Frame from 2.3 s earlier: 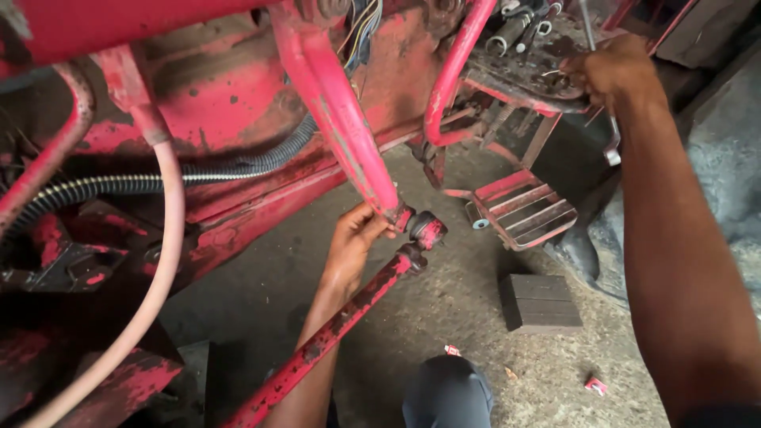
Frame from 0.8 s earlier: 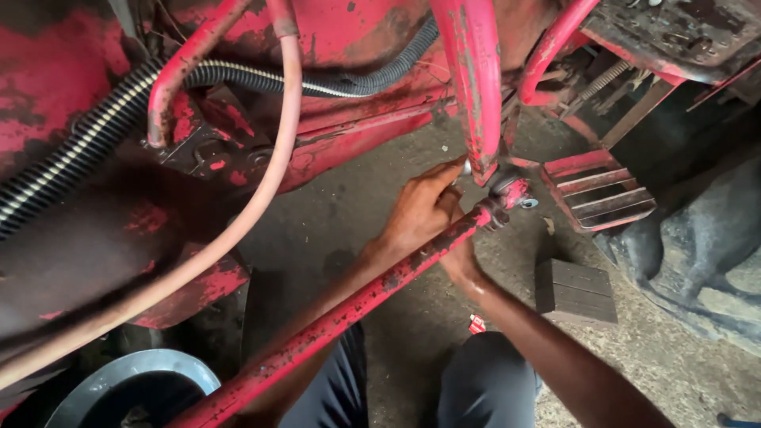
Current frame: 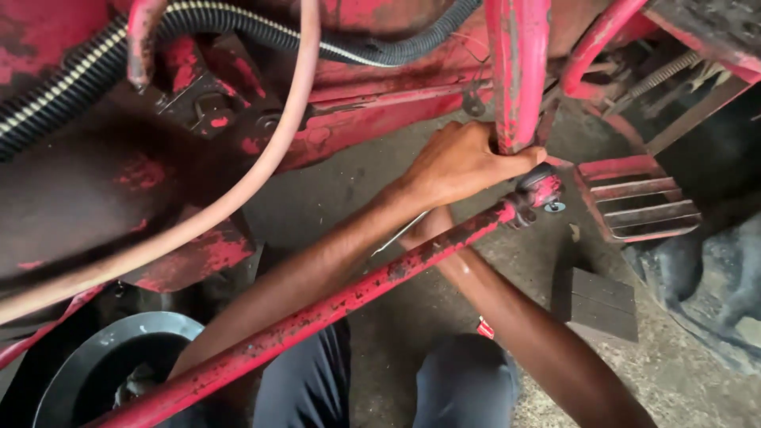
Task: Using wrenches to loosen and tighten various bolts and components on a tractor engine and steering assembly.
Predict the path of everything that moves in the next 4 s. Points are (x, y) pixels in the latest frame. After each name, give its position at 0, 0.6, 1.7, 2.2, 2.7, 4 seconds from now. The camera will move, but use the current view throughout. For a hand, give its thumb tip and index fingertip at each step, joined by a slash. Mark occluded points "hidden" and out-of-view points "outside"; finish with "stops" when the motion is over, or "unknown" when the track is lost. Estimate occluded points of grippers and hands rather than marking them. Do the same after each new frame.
long silver ring wrench: (416, 221) (384, 249) (453, 197) (476, 198) hidden (488, 249)
left hand: (537, 158)/(514, 151) (463, 223)/(472, 211) (452, 197)/(469, 167) (456, 202)/(469, 175) (471, 208)/(493, 167) (472, 185)/(476, 192)
right hand: (468, 171)/(444, 168) (420, 236)/(397, 222) (429, 230)/(431, 220) (454, 209)/(455, 192) (475, 203)/(476, 197) (506, 225)/(496, 219)

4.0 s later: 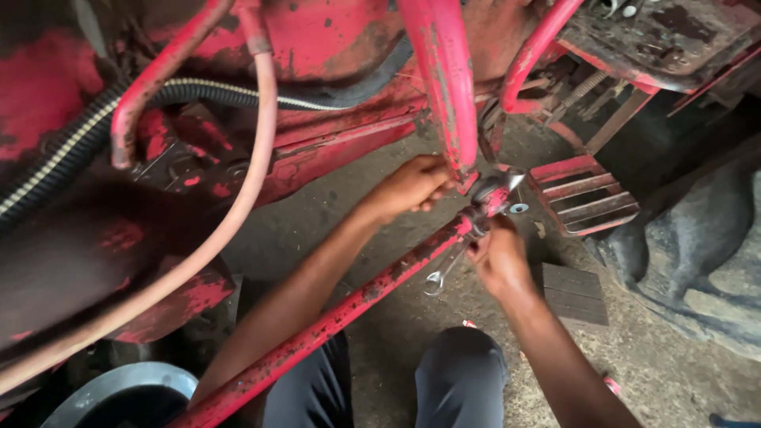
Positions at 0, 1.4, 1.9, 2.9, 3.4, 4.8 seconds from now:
long silver ring wrench: (472, 238) hidden (676, 1) stops
left hand: (450, 177)/(455, 184) (459, 159)/(464, 163) (464, 152)/(474, 151) (468, 142)/(470, 154) (469, 150)/(469, 160) (465, 159)/(470, 164)
right hand: (487, 213)/(477, 208) outside/(704, 53) (505, 144)/(488, 149) (500, 146)/(482, 137) (498, 150)/(479, 145) (500, 145)/(479, 146)

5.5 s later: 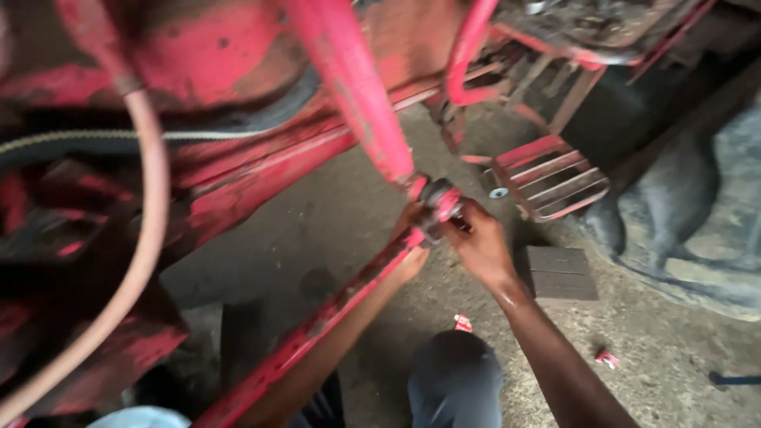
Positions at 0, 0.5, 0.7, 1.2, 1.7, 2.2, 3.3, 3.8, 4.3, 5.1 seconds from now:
small dark metal nut: hidden hidden hidden hidden (414, 201) (413, 202) (425, 210) (417, 210) (420, 210) (431, 226)
left hand: (437, 213)/(446, 199) (455, 210)/(463, 204) (453, 212)/(463, 208) (409, 210)/(411, 204) (409, 213)/(411, 192) (412, 213)/(415, 195) (421, 212)/(432, 203) (410, 209)/(419, 192) (413, 199)/(426, 196) (426, 214)/(435, 228)
right hand: (442, 223)/(447, 204) (552, 62)/(569, 48) (577, 65)/(585, 56) (537, 148)/(537, 151) (429, 198)/(424, 200) (478, 188)/(456, 198) (485, 197)/(458, 208) (481, 195)/(457, 207) (480, 197)/(459, 208) (478, 202)/(453, 212)

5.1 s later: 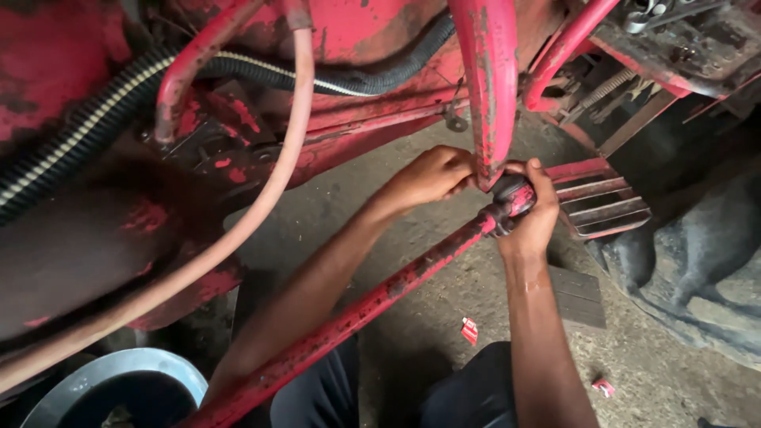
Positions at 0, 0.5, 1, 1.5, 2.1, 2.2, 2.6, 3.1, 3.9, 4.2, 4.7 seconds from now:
long silver ring wrench: (678, 14) (678, 14) (678, 14) (678, 14) hidden hidden hidden (703, 259) (422, 197) (426, 192) (404, 206)
left hand: (473, 167)/(475, 184) (474, 171)/(482, 173) (477, 157)/(467, 180) (472, 161)/(477, 171) (475, 158)/(478, 176) (477, 159)/(478, 178) (474, 158)/(473, 177) (473, 163)/(487, 178) (449, 185)/(463, 162) (460, 175)/(476, 157) (455, 179)/(475, 161)
right hand: (538, 160)/(509, 168) (535, 167)/(514, 170) (534, 167)/(511, 168) (548, 169)/(519, 173) (633, 41)/(662, 25) (633, 38)/(670, 21) outside (689, 258)/(674, 237) (531, 154)/(509, 157) (526, 163)/(505, 158) (515, 161)/(489, 153)

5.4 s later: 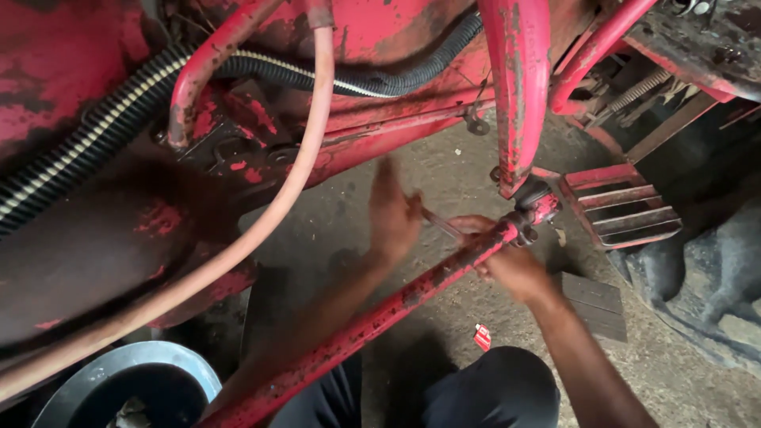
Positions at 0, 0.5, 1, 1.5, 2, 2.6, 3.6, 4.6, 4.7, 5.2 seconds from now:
long silver ring wrench: (442, 224) (437, 224) (459, 221) (459, 212) (444, 218) (460, 210) (457, 224) (461, 228) (459, 227) (474, 232)
small dark metal nut: (496, 175) (496, 175) (523, 190) (516, 189) (512, 184) hidden hidden hidden hidden hidden
left hand: (421, 195)/(404, 173) (480, 204)/(483, 177) (500, 209)/(495, 204) (488, 198)/(497, 177) (485, 196)/(498, 186) (499, 192)/(516, 176) (488, 206)/(505, 179) (472, 218)/(495, 185) (475, 218)/(496, 187) (484, 212)/(493, 190)
right hand: (460, 244)/(448, 232) (559, 170)/(535, 168) (545, 179)/(529, 175) (541, 184)/(525, 176) (540, 178)/(517, 172) (542, 175)/(525, 170) (532, 186)/(513, 177) (530, 191)/(508, 185) (528, 190)/(505, 183) (523, 203)/(509, 193)

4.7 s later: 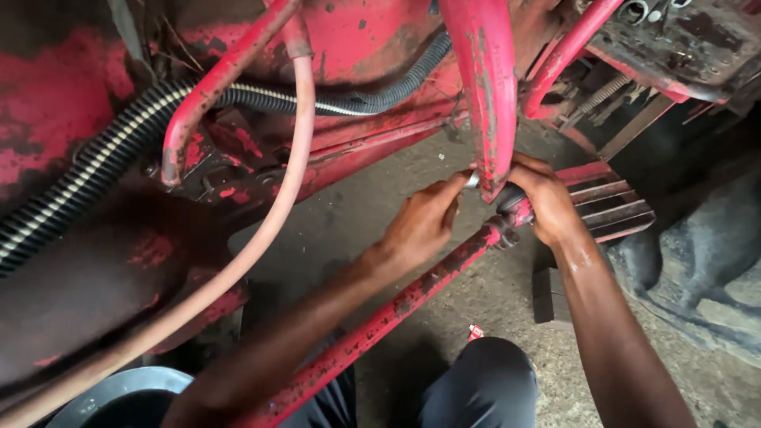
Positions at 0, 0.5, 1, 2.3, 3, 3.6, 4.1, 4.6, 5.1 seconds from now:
long silver ring wrench: (435, 214) (452, 219) (450, 193) (444, 201) (379, 218) (400, 207) (452, 197) (374, 246) (451, 206)
small dark metal nut: hidden hidden (483, 184) hidden (457, 165) hidden hidden (453, 193) hidden
left hand: (451, 204)/(470, 173) (461, 198)/(468, 176) (458, 185)/(467, 173) (499, 202)/(494, 178) (446, 173)/(454, 170) (455, 172)/(470, 158) (435, 182)/(450, 172) (442, 182)/(454, 188) (441, 186)/(457, 181)
right hand: (501, 174)/(479, 169) (497, 187)/(483, 178) (462, 239)/(455, 227) (434, 211)/(436, 204) (387, 203)/(378, 211) (372, 217)/(371, 211) (410, 199)/(411, 196) (383, 221)/(371, 241) (424, 209)/(433, 204)

